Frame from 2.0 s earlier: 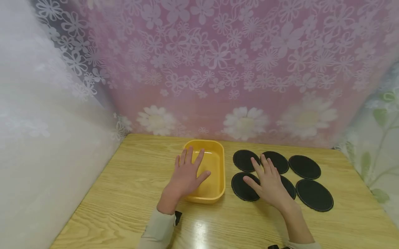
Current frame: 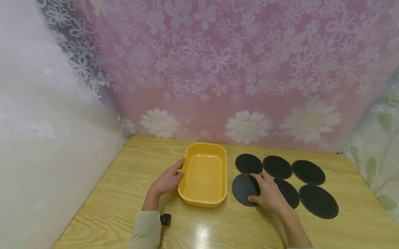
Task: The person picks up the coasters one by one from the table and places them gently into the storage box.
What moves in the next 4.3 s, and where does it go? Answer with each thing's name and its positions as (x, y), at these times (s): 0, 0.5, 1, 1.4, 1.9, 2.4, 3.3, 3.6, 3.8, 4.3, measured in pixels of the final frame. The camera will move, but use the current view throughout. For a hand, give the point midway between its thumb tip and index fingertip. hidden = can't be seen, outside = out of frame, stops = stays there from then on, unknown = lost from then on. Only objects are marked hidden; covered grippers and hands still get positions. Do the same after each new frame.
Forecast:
round black coaster: (247, 190) (249, 190) (250, 188) (249, 182) (236, 177) (218, 175) (204, 171) stops
right hand: (252, 185) (255, 183) (258, 178) (259, 173) (247, 171) (232, 170) (215, 165) stops

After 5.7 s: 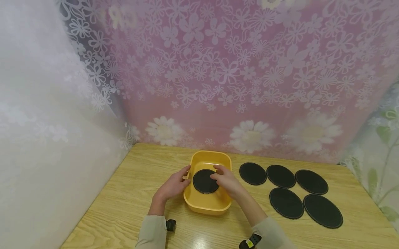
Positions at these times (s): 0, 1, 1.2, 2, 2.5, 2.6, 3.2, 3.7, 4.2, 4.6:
right hand: (216, 170) (271, 176) (279, 181) (285, 193) (286, 194) (287, 195) (289, 193) (293, 192) (302, 196) (296, 195)

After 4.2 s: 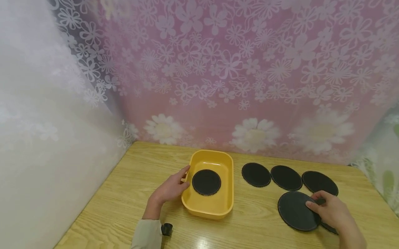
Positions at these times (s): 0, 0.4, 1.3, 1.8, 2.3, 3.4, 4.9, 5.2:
round black coaster: (299, 211) (291, 207) (267, 179) (252, 172) (229, 175) (207, 178) stops
right hand: (310, 200) (303, 199) (284, 179) (270, 173) (246, 172) (221, 170) (221, 175) (221, 175)

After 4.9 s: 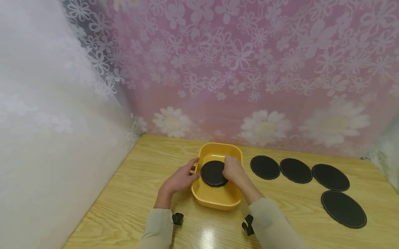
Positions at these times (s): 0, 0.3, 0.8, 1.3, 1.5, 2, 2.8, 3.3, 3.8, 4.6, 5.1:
right hand: (230, 169) (230, 169) (229, 169) (230, 161) (238, 161) (271, 167) (321, 176) (347, 187) (344, 203) (351, 206) unknown

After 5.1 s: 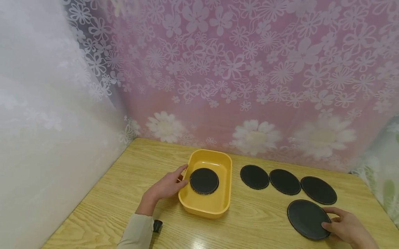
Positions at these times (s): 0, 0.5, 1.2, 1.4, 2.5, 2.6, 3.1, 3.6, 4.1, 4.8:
round black coaster: hidden hidden (267, 186) (261, 183) (220, 173) (217, 173) (209, 175) (208, 177) (206, 179) (205, 180)

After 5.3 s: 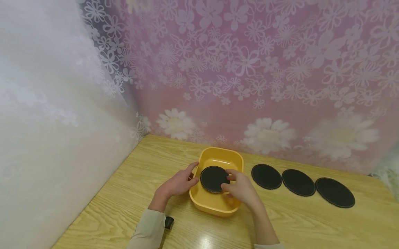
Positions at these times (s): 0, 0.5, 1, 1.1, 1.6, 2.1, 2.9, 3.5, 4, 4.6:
round black coaster: (335, 192) (335, 192) (335, 192) (335, 192) (335, 192) (335, 192) (334, 194) (339, 200) (342, 206) (337, 201)
right hand: (227, 177) (236, 175) (253, 174) (256, 173) (283, 171) (334, 178) (341, 189) unknown

